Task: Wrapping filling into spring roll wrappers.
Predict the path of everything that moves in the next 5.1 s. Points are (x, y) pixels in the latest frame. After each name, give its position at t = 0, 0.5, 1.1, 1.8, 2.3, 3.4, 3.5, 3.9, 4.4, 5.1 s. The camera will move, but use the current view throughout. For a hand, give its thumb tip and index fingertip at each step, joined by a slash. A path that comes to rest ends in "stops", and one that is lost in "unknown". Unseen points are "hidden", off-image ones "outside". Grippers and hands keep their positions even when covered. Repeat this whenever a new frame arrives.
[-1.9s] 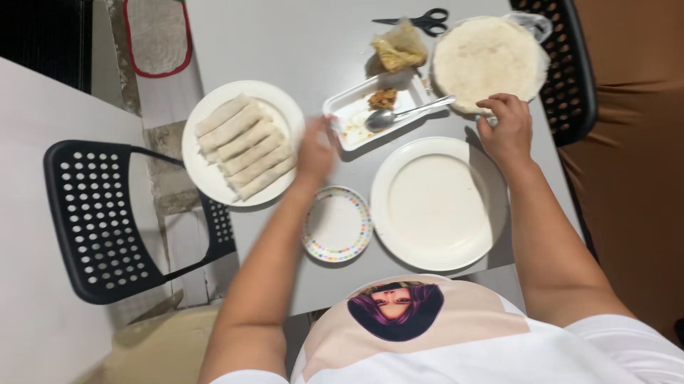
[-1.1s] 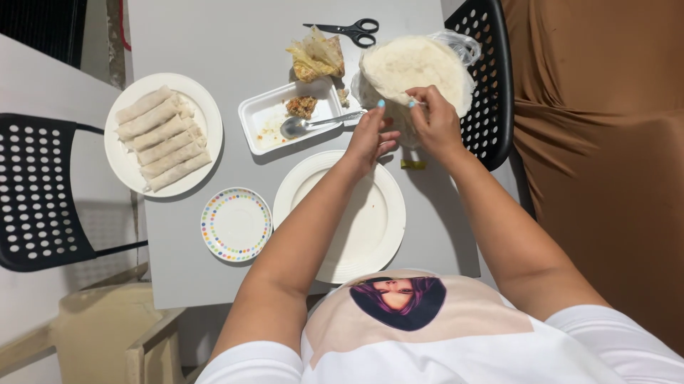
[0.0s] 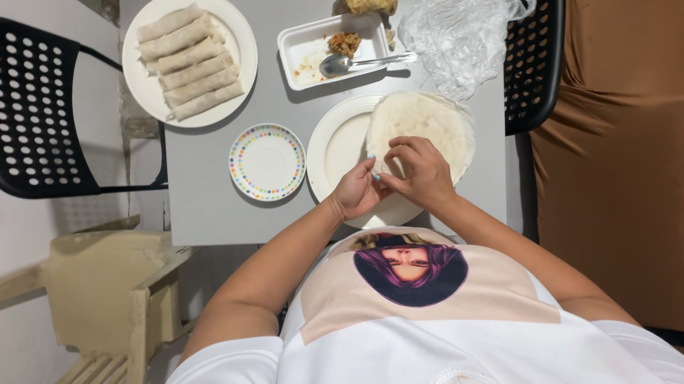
left hand: (372, 155)/(397, 163) (377, 165)/(396, 164) (377, 165)/(390, 166) (377, 168)/(387, 174) (374, 168)/(370, 179) (368, 155)/(372, 164) (370, 157)/(373, 164) (386, 162)/(387, 155) (376, 142)/(372, 125) (370, 146)/(373, 156)
right hand: (383, 174)/(390, 158) (387, 169)/(395, 165) (399, 157)/(400, 152) (393, 167)/(395, 155) (385, 165)/(381, 144) (417, 141)/(416, 133) (418, 146)/(413, 131) (376, 160)/(397, 124) (407, 142)/(407, 130) (423, 114)/(419, 110)

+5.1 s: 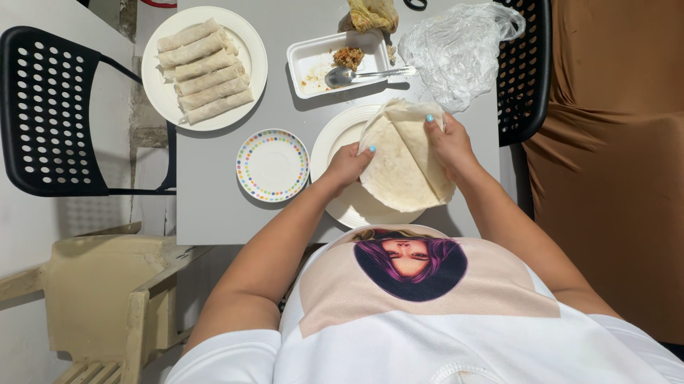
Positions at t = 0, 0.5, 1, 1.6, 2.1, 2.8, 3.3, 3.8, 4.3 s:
thick stack of round wrappers: (422, 151) (424, 152) (427, 148) (420, 161) (423, 186) (428, 160) (429, 151) (431, 151) (475, 55)
thin stack of round wrappers: (393, 165) (397, 167) (389, 165) (379, 178) (375, 191) (373, 166) (352, 155) (318, 105) (382, 143)
left hand: (373, 149)/(376, 158) (390, 138)/(380, 123) (371, 145)/(373, 138) (361, 154)/(365, 144) (379, 149)/(380, 131) (357, 124)/(354, 134) (342, 131)/(334, 121) (284, 98)/(296, 78) (344, 125)/(357, 114)
right hand: (427, 117)/(422, 113) (413, 134)/(417, 123) (432, 120)/(432, 111) (426, 141)/(433, 101) (394, 139)/(400, 129) (410, 131)/(415, 124) (436, 121)/(439, 120) (452, 120)/(456, 118) (512, 56)/(510, 53)

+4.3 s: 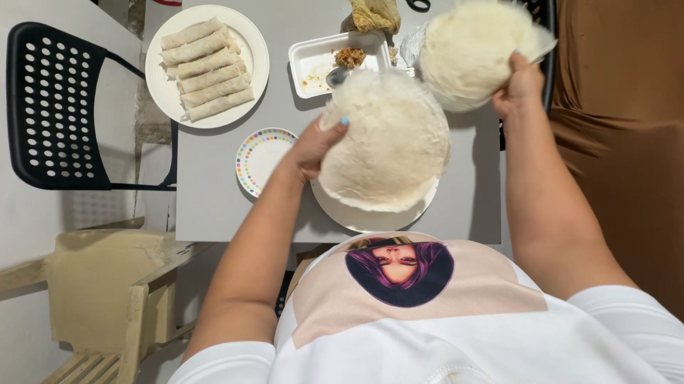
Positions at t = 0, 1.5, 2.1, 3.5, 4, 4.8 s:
thick stack of round wrappers: (479, 53) (465, 59) stops
thin stack of round wrappers: (385, 141) (391, 147) (391, 145) (392, 146) (386, 138) (364, 133)
left hand: (348, 123)/(360, 112) (356, 139)/(367, 123) (373, 133)/(372, 125) (375, 152)/(369, 144) (339, 132)/(342, 133) (386, 137)/(390, 133)
right hand: (516, 54)/(514, 51) (362, 122)/(369, 124) (382, 129)/(378, 132) (388, 128)/(389, 118) (385, 154)/(388, 145) (395, 143)/(395, 137)

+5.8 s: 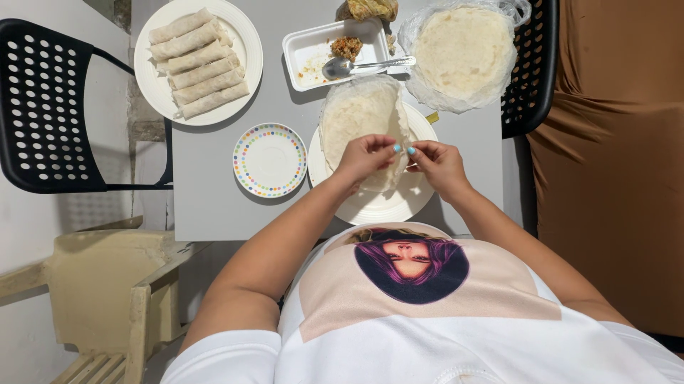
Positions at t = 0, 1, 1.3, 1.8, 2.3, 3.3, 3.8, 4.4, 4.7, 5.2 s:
thin stack of round wrappers: (364, 126) (366, 126) (366, 127) (364, 127) (362, 126) (363, 128) (368, 144) (385, 157) (380, 155) (380, 160)
left hand: (394, 147)/(394, 142) (396, 152)/(395, 151) (396, 146)/(395, 145) (394, 145)/(395, 142) (378, 145)/(375, 141) (367, 147)/(370, 145) (378, 154)/(380, 139) (374, 127)/(374, 136) (365, 128)/(371, 112) (383, 121)/(376, 130)
right hand: (411, 150)/(406, 149) (410, 146)/(404, 151) (403, 155)/(406, 155) (403, 153)/(406, 156) (410, 154)/(413, 146) (416, 150)/(416, 131) (409, 139)/(401, 120) (408, 110)/(407, 115) (401, 117)/(404, 116) (401, 118)/(408, 111)

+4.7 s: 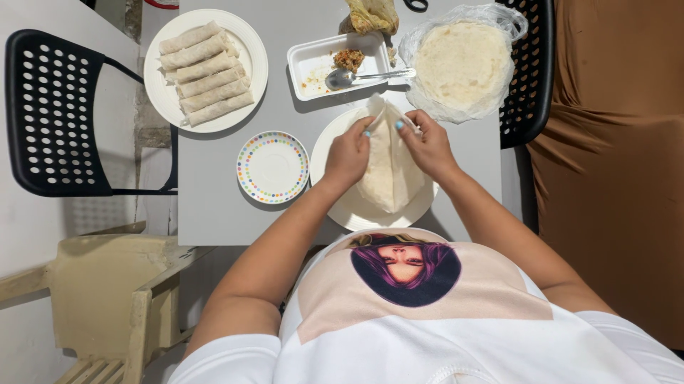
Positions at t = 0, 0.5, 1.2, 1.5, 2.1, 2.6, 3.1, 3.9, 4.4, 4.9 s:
thin stack of round wrappers: (381, 160) (380, 166) (376, 165) (373, 157) (349, 139) (284, 127) (266, 92) (488, 66) (460, 49) (460, 49)
single translucent wrapper: hidden hidden (410, 166) (410, 155) (414, 143) (420, 146) (368, 147) (352, 155) (340, 156) (361, 153)
left hand: (365, 134)/(372, 118) (384, 127)/(376, 135) (362, 130)/(353, 118) (366, 120)/(367, 119) (319, 111)/(328, 113) (225, 89)/(253, 70) (210, 59)/(240, 37) (335, 136)/(333, 131) (318, 163)/(308, 141) (340, 162)/(336, 128)
right hand: (401, 123)/(404, 122) (400, 124)/(408, 117) (393, 125)/(391, 127) (409, 118)/(405, 117) (437, 114)/(432, 114) (463, 121)/(458, 119) (393, 134)/(395, 122) (516, 42)/(501, 30) (463, 107)/(504, 80) (401, 193)/(399, 185)

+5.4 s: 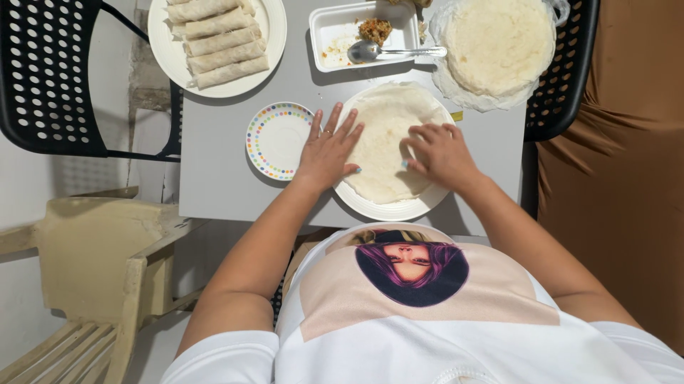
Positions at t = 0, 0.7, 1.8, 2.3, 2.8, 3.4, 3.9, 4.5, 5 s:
single translucent wrapper: (391, 144) (390, 110) stops
metal spoon: (390, 52) (393, 53) (403, 45) (400, 48) (397, 66) (421, 129) (418, 133) (414, 139) (416, 48)
clump of brown filling: (374, 31) (374, 31) (376, 59) (376, 63) (372, 69) (390, 140) (381, 145) (379, 152) (374, 149)
left hand: (357, 171)/(359, 125) (356, 111)/(361, 97) (366, 96)/(358, 90) (374, 80)/(367, 63) (369, 82)/(364, 66) (389, 149)/(385, 134) (375, 155)/(372, 145) (370, 157)/(364, 149) (365, 111)/(359, 114)
right hand: (408, 167)/(403, 139) (418, 56)/(420, 60) (425, 58)/(415, 57) (424, 67)/(411, 60) (417, 83)/(407, 76) (449, 142)/(435, 134) (456, 147)/(438, 139) (453, 149)/(434, 144) (447, 60)/(437, 59)

